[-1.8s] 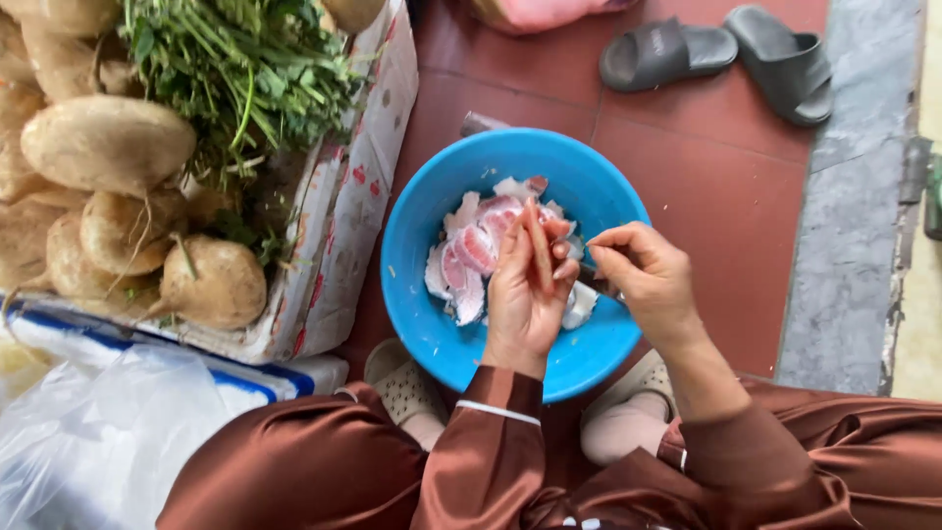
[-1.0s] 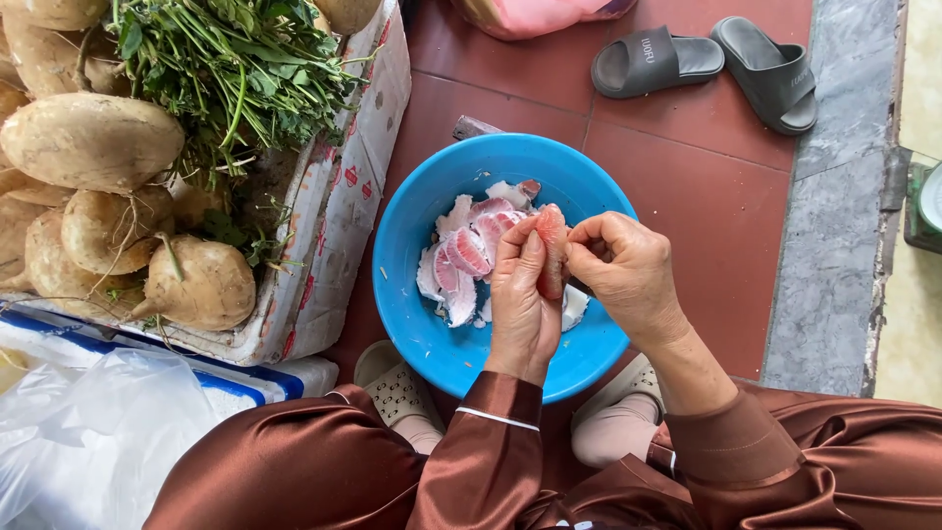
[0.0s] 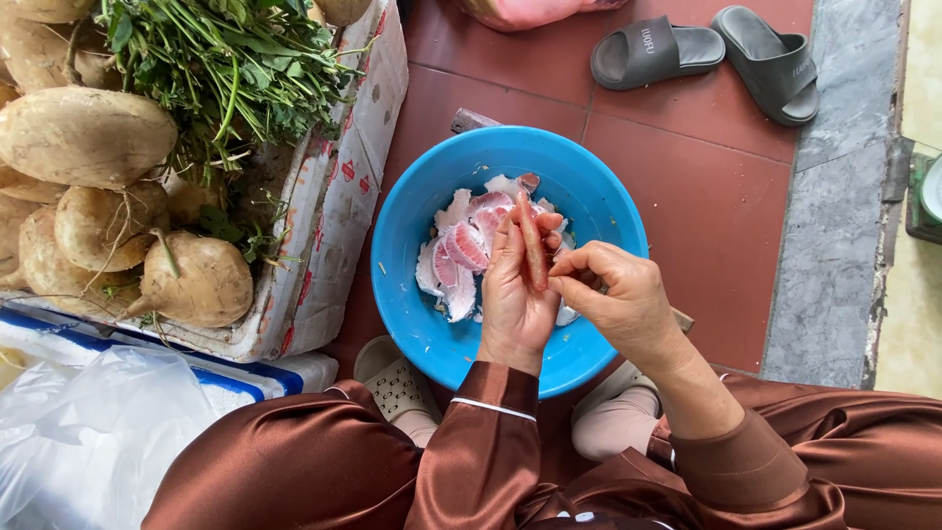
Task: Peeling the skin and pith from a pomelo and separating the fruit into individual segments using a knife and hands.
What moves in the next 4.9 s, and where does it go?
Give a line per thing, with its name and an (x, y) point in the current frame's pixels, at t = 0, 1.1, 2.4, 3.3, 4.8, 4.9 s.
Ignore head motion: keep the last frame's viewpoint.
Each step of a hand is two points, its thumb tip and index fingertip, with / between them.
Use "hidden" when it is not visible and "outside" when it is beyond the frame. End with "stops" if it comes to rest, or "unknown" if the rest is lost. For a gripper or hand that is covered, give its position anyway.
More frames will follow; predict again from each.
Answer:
knife with dark blade: (677, 317) (677, 317) (598, 341) (601, 342) (598, 339) (600, 334)
pink pomelo segment: (531, 241) (508, 249) (516, 244) (523, 237) (549, 244) (555, 245)
left hand: (509, 225)/(515, 208) (479, 224)/(519, 206) (485, 209)/(521, 186) (487, 213)/(515, 197) (505, 219)/(527, 205) (511, 221)/(537, 211)
right hand: (557, 281)/(554, 277) (565, 363)/(567, 349) (606, 371)/(594, 301) (584, 374)/(591, 301) (589, 365)/(593, 290) (587, 361)/(593, 283)

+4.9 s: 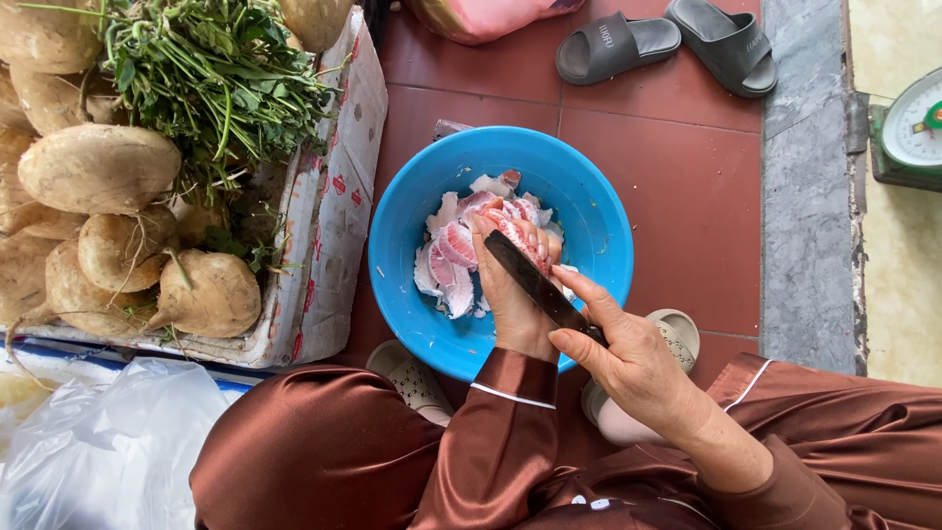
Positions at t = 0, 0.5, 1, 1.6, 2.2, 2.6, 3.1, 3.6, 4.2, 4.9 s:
knife with dark blade: (568, 315) (563, 296) (631, 325) (565, 313) (568, 289) (593, 289) (586, 319) (574, 310) (577, 289) (622, 292)
pink pomelo segment: (520, 240) (514, 227) (524, 247) (518, 239) (529, 224) (549, 251) (527, 236) (539, 232) (558, 223) (573, 255)
left hand: (476, 223)/(500, 212) (495, 224)/(512, 200) (489, 213)/(514, 193) (476, 223)/(504, 200) (522, 224)/(528, 198) (524, 210)/(546, 201) (512, 223)/(522, 200) (509, 225)/(520, 210) (529, 227)/(536, 217) (554, 219)/(582, 214)
right hand: (558, 340)/(558, 271) (548, 325)/(548, 259) (605, 300)/(586, 243) (559, 345)/(557, 273) (559, 327)/(560, 259) (597, 305)/(584, 258) (582, 346)/(579, 263) (571, 335)/(569, 251) (572, 323)/(571, 238) (633, 297)/(604, 254)

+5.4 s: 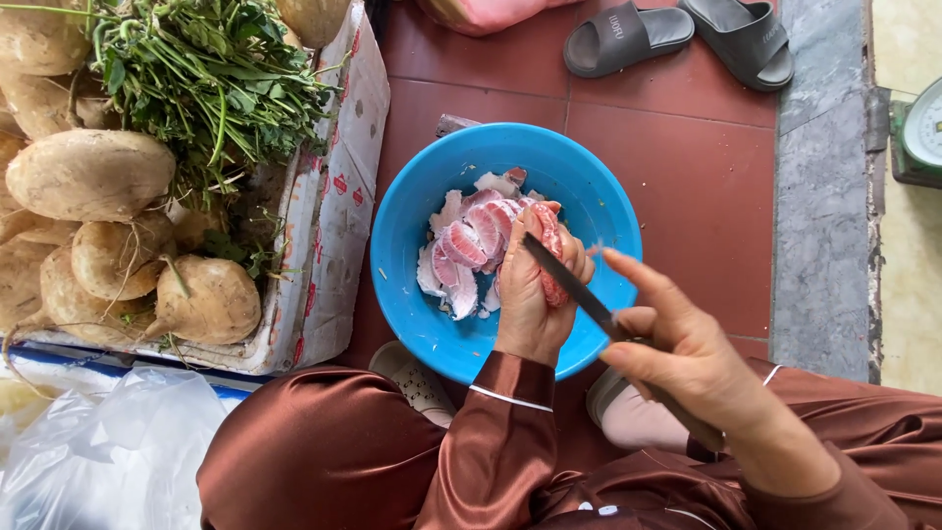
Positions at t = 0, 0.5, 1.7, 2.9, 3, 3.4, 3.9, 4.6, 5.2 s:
knife with dark blade: (611, 325) (601, 303) (710, 291) hidden hidden (608, 306) (611, 291) (640, 314) (627, 332)
pink pomelo segment: (549, 253) (573, 252) (509, 308) (142, 414) (171, 414) stops
pink pomelo segment with white pith: hidden hidden hidden hidden hidden hidden (543, 268) (547, 237) (552, 235)
left hand: (524, 217)/(555, 207) (553, 225)/(577, 217) (498, 243)/(519, 228) (190, 367)/(157, 363) (184, 374)/(129, 377) (342, 398)/(301, 365) (549, 266)/(525, 250) (528, 207)/(539, 212) (530, 211)/(537, 198)
right hand: (617, 355)/(608, 251) (594, 337)/(586, 253) (698, 253)/(692, 208) unknown

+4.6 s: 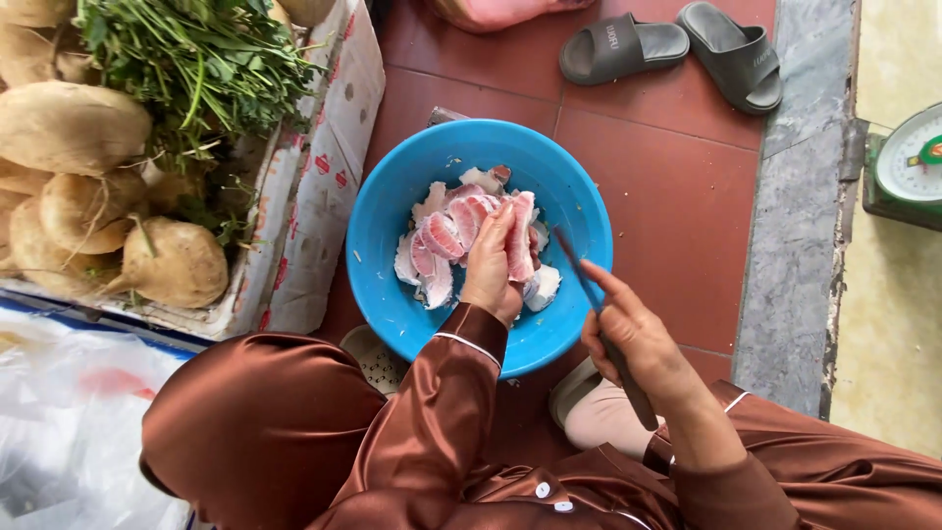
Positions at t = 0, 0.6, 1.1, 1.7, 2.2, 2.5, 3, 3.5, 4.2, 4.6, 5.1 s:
knife with dark blade: (602, 321) (585, 336) (584, 329) (570, 315) (591, 291) (629, 307) (610, 316) (608, 322) (617, 306) (646, 295) (675, 275)
pink pomelo segment with white pith: (520, 237) (519, 235) (524, 236) (531, 244) (576, 250) (575, 283) (572, 276) (566, 275) (568, 278) (584, 291) (581, 309)
left hand: (503, 205)/(514, 212) (497, 208)/(507, 196) (503, 211)/(512, 207) (514, 219)/(525, 224) (562, 237)/(570, 235) (583, 245)/(597, 226) (571, 240)/(590, 223) (562, 233)/(577, 221) (576, 237)/(586, 227) (594, 246)/(603, 228) (599, 266)/(618, 253)
right hand: (611, 308)/(590, 260) (581, 353)/(572, 295) (580, 343)/(567, 282) (560, 334)/(568, 262) (573, 315)/(574, 252) (642, 286)/(592, 269) (597, 339)/(603, 268) (597, 334)/(600, 261) (599, 324)/(607, 253) (661, 269)/(622, 302) (711, 232)/(660, 286)

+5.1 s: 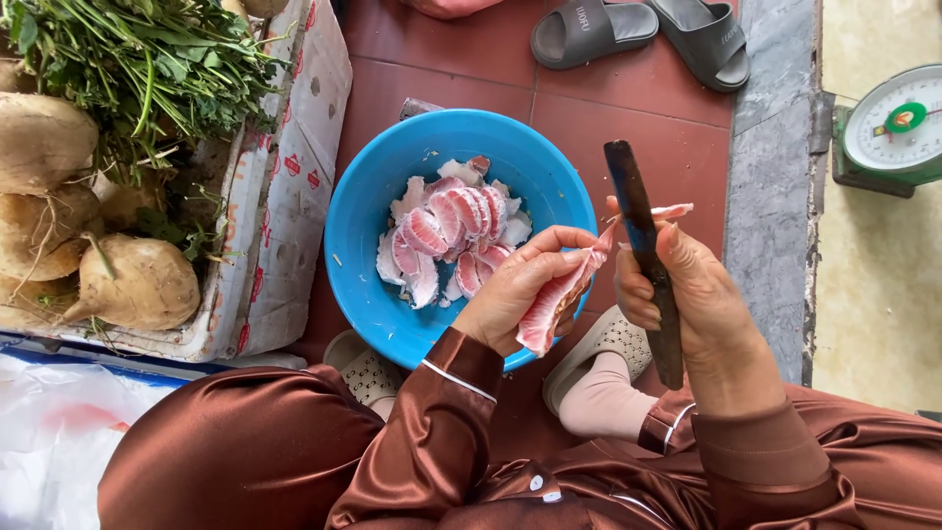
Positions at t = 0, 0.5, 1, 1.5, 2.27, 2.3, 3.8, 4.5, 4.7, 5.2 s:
knife with dark blade: (646, 258) (648, 275) (626, 269) (553, 266) (518, 312) stops
pink pomelo segment with white pith: (556, 299) (574, 268) (568, 272) (516, 267) (488, 257) (489, 255) (491, 252) (500, 254) stops
left hand: (571, 254)/(590, 240) (621, 300)/(578, 264) (608, 287)/(578, 287) (504, 233)/(513, 268) (425, 225)/(496, 243) (428, 225)/(497, 242) (467, 227)/(488, 202) (504, 244)/(500, 213) (507, 247)/(501, 215) (497, 241)/(494, 209)
right hand: (679, 211)/(633, 269) (667, 254)/(618, 248) (644, 239)/(610, 262) (559, 223)/(555, 257) (545, 250)/(545, 256) (542, 248)/(541, 250) (556, 247)/(543, 263) (531, 273)/(525, 270) (526, 272)/(520, 270) (532, 282)/(521, 274)

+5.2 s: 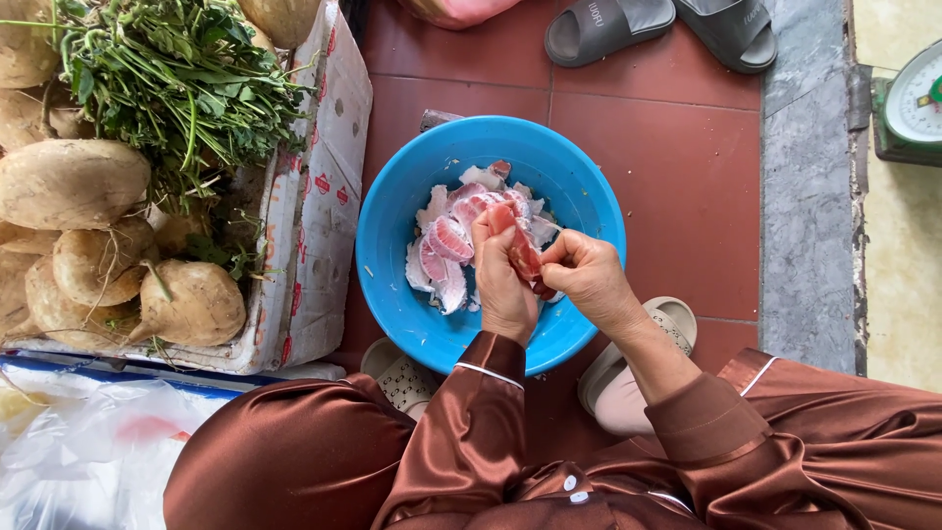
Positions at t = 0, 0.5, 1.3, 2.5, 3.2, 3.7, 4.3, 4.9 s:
pink pomelo segment with white pith: (517, 247) (507, 245) (522, 247) (551, 233) (562, 226) (560, 227) (560, 247) (566, 241)
left hand: (510, 234)/(505, 202) (500, 222)/(503, 199) (494, 213)/(529, 218) (528, 226)/(522, 214) (562, 228)/(548, 208) (559, 229)/(545, 211) (546, 228)/(552, 212) (561, 229)/(569, 214)
right hand: (548, 273)/(537, 266) (539, 272)/(534, 265) (554, 264)/(551, 230) (565, 244)/(571, 206) (599, 214)/(591, 209) (593, 214)/(588, 210) (598, 221)/(592, 216) (595, 230)/(591, 228)

